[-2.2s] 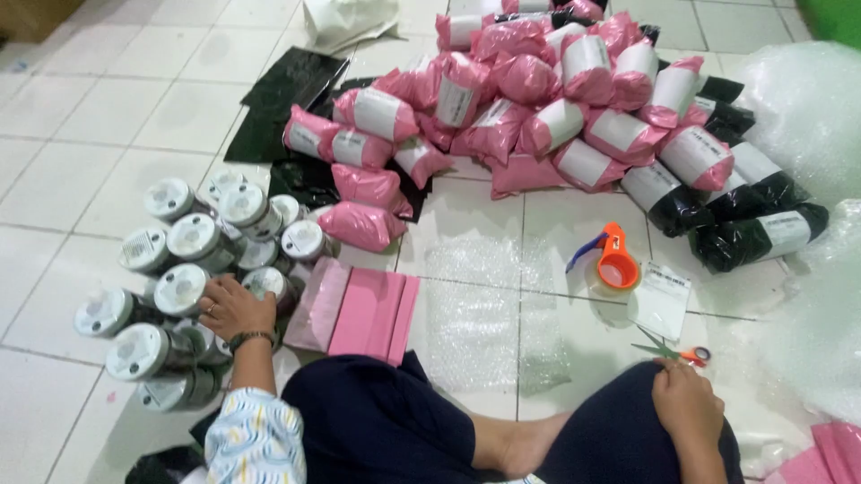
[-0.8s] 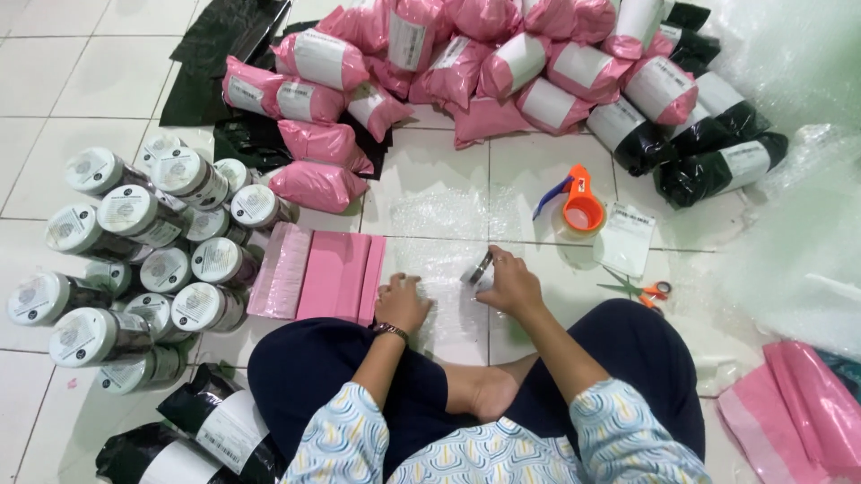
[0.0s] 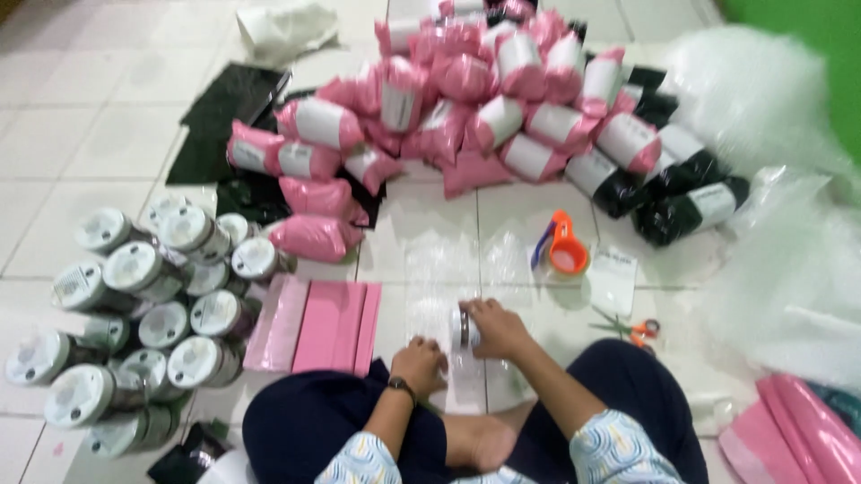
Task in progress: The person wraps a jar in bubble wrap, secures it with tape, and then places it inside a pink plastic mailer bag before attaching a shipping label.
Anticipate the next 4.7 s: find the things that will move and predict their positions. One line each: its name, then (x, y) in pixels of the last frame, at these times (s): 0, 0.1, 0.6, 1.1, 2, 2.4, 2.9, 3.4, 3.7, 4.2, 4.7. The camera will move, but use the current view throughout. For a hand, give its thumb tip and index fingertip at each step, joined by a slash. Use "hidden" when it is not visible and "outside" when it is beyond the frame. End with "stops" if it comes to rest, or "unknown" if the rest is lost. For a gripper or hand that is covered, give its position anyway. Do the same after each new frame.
clear jar with white lid: (474, 329) (470, 324) (469, 330) (468, 322) (468, 345) (469, 346) (460, 372) (460, 373) (461, 369) (452, 369) (451, 320)
small bubble wrap sheet: (465, 316) (461, 312) (461, 315) (459, 310) (456, 348) (465, 342) (452, 365) (452, 368) (456, 369) (444, 361) (454, 320)
left hand: (447, 384)/(443, 374) (446, 378)/(445, 373) (444, 362)/(444, 361) (439, 343)/(438, 342) (457, 376)/(466, 336) (461, 367)/(469, 311) (444, 385)/(460, 351) (454, 367)/(460, 349) (452, 398)/(456, 352) (459, 390)/(452, 353) (442, 337)/(445, 297)
right hand: (478, 351)/(461, 306) (477, 346)/(458, 299) (457, 343)/(457, 301) (483, 341)/(460, 303) (465, 370)/(463, 323) (478, 373)/(467, 330) (467, 404)/(459, 355) (462, 344)/(468, 321) (467, 344)/(465, 341) (459, 386)/(454, 359) (471, 326)/(452, 297)

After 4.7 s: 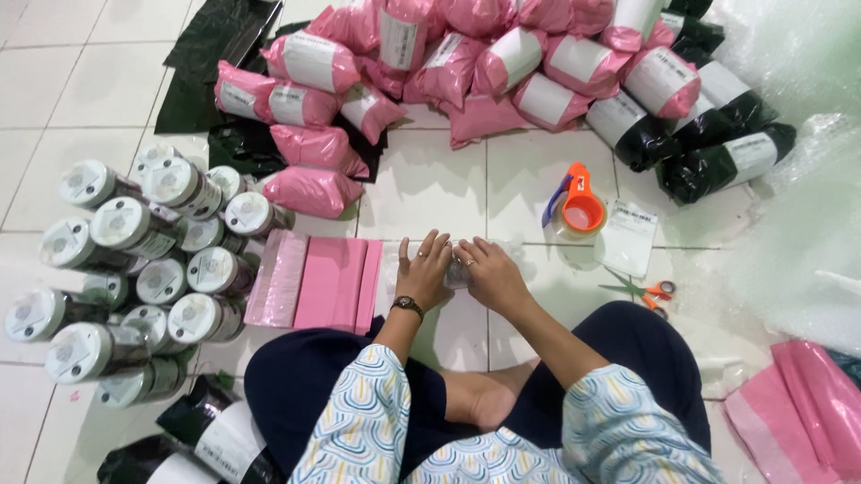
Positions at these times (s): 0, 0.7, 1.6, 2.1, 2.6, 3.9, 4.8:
clear jar with white lid: (455, 269) (466, 266) (463, 259) (465, 260) (457, 266) (465, 250) (455, 255)
small bubble wrap sheet: (455, 269) (473, 266) (471, 259) (465, 260) (457, 266) (471, 250) (475, 250)
orange and blue tape dispenser: (576, 207) (576, 207) (578, 190) (547, 216) (475, 255) (488, 293) (475, 282)
left hand: (445, 286)/(448, 247) (449, 288)/(452, 258) (449, 278)/(452, 255) (451, 277)/(458, 257) (453, 274)/(459, 259) (471, 279)/(451, 239) (439, 286)/(462, 231)
right hand: (474, 276)/(455, 246) (549, 241)/(540, 266) (533, 198)/(558, 211) (559, 226)/(540, 224) (473, 226)/(469, 250) (500, 278)/(476, 295) (488, 288)/(470, 311)

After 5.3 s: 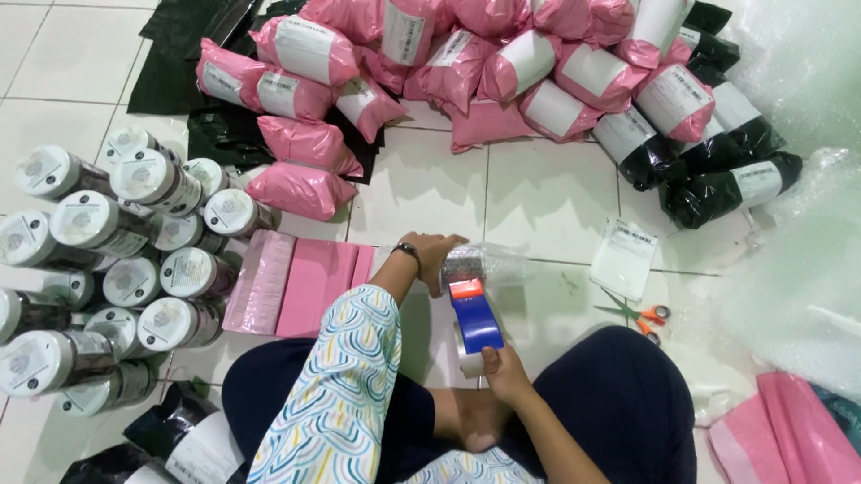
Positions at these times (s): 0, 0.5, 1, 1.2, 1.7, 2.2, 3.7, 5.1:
clear jar with white lid: (457, 263) (462, 258) (466, 256) (465, 256) (471, 250) (463, 251) (458, 263) (444, 261)
small bubble wrap sheet: (465, 263) (466, 256) (470, 258) (469, 257) (473, 250) (463, 252) (440, 260) (443, 261)
orange and blue tape dispenser: (474, 323) (467, 314) (473, 329) (473, 327) (443, 349) (580, 219) (564, 185) (564, 185)
left hand: (438, 295)/(464, 235) (479, 262)/(479, 231) (471, 277)/(482, 228) (471, 279)/(484, 230) (477, 276)/(480, 222) (453, 279)/(472, 229) (461, 253)/(476, 254) (407, 277)/(412, 265)
right hand: (488, 344)/(470, 340) (474, 329)/(466, 322) (459, 346)/(468, 335) (458, 335)/(463, 341) (458, 327)/(446, 334) (563, 230)/(580, 231) (480, 255)/(489, 255) (460, 263)/(477, 247)

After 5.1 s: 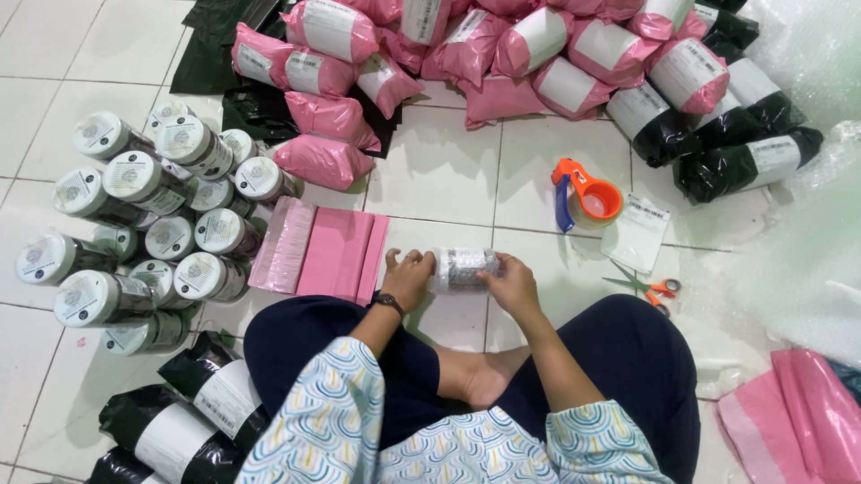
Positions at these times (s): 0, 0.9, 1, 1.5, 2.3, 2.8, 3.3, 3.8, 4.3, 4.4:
clear jar with white lid: (460, 269) (461, 278) (460, 279) (456, 285) (463, 287) (458, 280) stops
small bubble wrap sheet: (459, 269) (461, 278) (460, 279) (456, 285) (463, 287) (458, 280) stops
pink plastic mailer bag: (321, 251) (321, 251) (321, 251) (321, 251) (321, 251) (321, 251) (317, 248) (318, 249) (286, 230) (261, 207)
left hand: (423, 283)/(428, 271) (430, 280)/(422, 284) (438, 304)/(444, 274) (462, 275)/(419, 272) (326, 255)/(310, 238) (372, 253)/(352, 240) (346, 239)/(346, 253) (335, 241)/(330, 245) (292, 219)/(297, 231) (251, 198)/(262, 207)
right hand: (475, 272)/(493, 256) (479, 280)/(488, 257) (478, 278)/(483, 246) (432, 318)/(456, 255) (444, 320)/(457, 269) (440, 314)/(453, 263) stops

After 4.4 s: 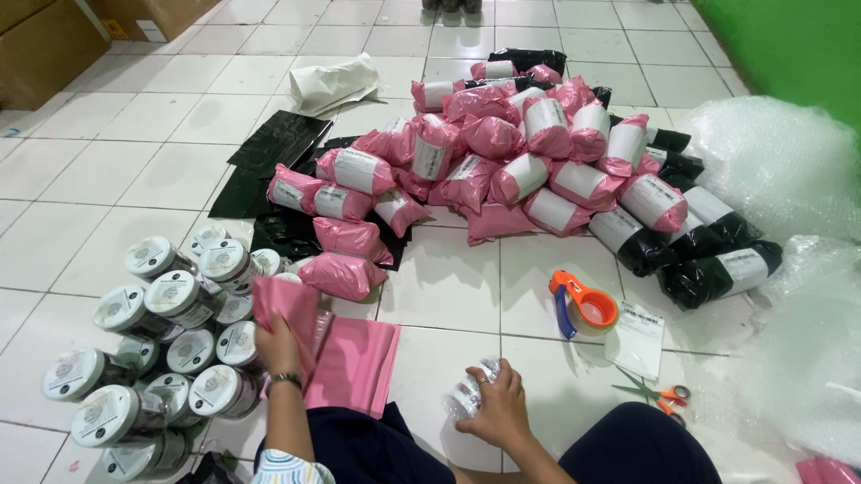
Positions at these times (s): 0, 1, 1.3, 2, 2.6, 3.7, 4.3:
clear jar with white lid: (475, 390) (561, 356) (559, 356) (543, 374) (474, 416) (462, 420) (466, 411)
small bubble wrap sheet: (475, 390) (559, 356) (557, 356) (541, 374) (474, 416) (462, 420) (466, 411)
pink plastic mailer bag: (288, 323) (463, 367) (461, 363) (490, 350) (437, 362) (467, 369) (476, 368)
left hand: (275, 313)/(283, 321) (438, 349)/(439, 340) (427, 361)/(416, 353) (453, 398)/(459, 382) (450, 401)/(441, 397) (455, 368)/(459, 368) (445, 386)/(428, 353)
right hand: (456, 427)/(469, 372) (537, 363)/(584, 343) (535, 364)/(580, 344) (520, 389)/(562, 350) (469, 464)/(461, 399) (480, 458)/(444, 409) (471, 460)/(451, 396)

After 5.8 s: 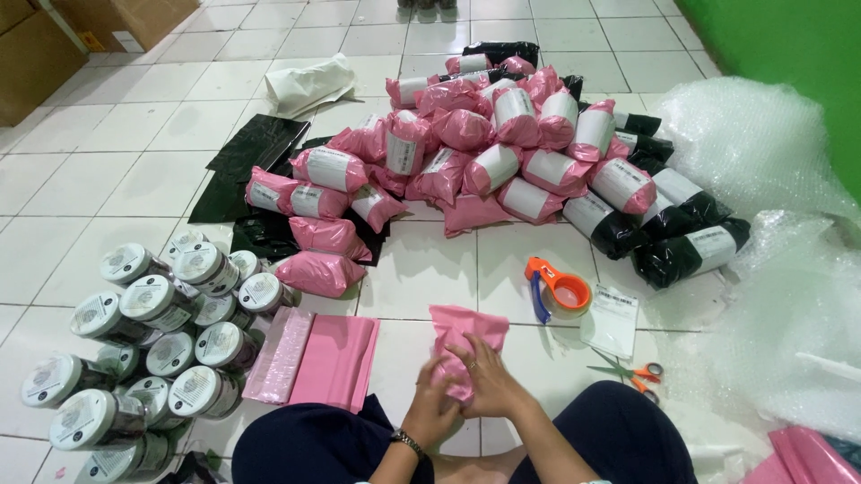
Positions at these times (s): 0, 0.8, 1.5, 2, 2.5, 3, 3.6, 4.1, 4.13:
pink plastic mailer bag: (465, 354) (473, 364) (475, 375) (467, 367) (455, 376) (448, 385) (443, 380) (458, 378) (457, 378)
left hand: (462, 402)/(463, 381) (453, 395)/(414, 376) (466, 382)/(468, 354) (476, 394)/(473, 387) (461, 424)/(451, 411) (435, 356)/(434, 334) (433, 409)/(425, 384) (472, 410)/(448, 388) (474, 411)/(449, 392)
right hand: (459, 413)/(446, 346) (473, 397)/(473, 342) (467, 394)/(468, 342) (459, 387)/(456, 340) (471, 383)/(453, 357) (467, 388)/(438, 376) (470, 372)/(473, 371) (455, 357)/(470, 368) (454, 357)/(469, 367)

